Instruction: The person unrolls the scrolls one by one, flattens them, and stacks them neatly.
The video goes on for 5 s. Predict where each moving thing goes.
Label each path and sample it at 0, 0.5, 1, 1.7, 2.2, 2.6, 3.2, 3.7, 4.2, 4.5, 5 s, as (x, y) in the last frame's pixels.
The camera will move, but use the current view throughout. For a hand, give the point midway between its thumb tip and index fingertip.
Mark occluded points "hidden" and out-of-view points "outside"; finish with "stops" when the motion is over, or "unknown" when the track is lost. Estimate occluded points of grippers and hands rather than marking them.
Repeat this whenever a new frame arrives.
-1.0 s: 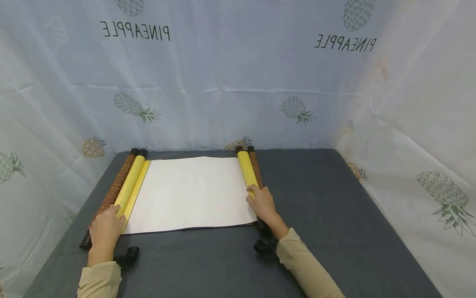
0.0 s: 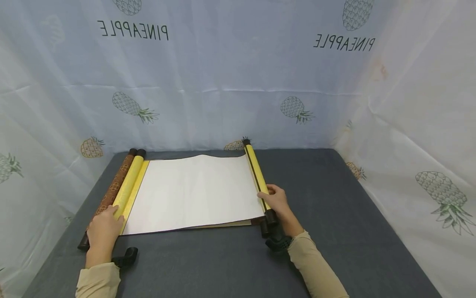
left hand: (112, 215) (113, 214) (113, 214) (114, 214) (110, 215) (111, 214) (112, 211) (109, 219) (106, 221) stops
right hand: (263, 191) (270, 191) (270, 195) (275, 196) (276, 197) (280, 195) (282, 194) (275, 198) (276, 199) (275, 198) (272, 204)

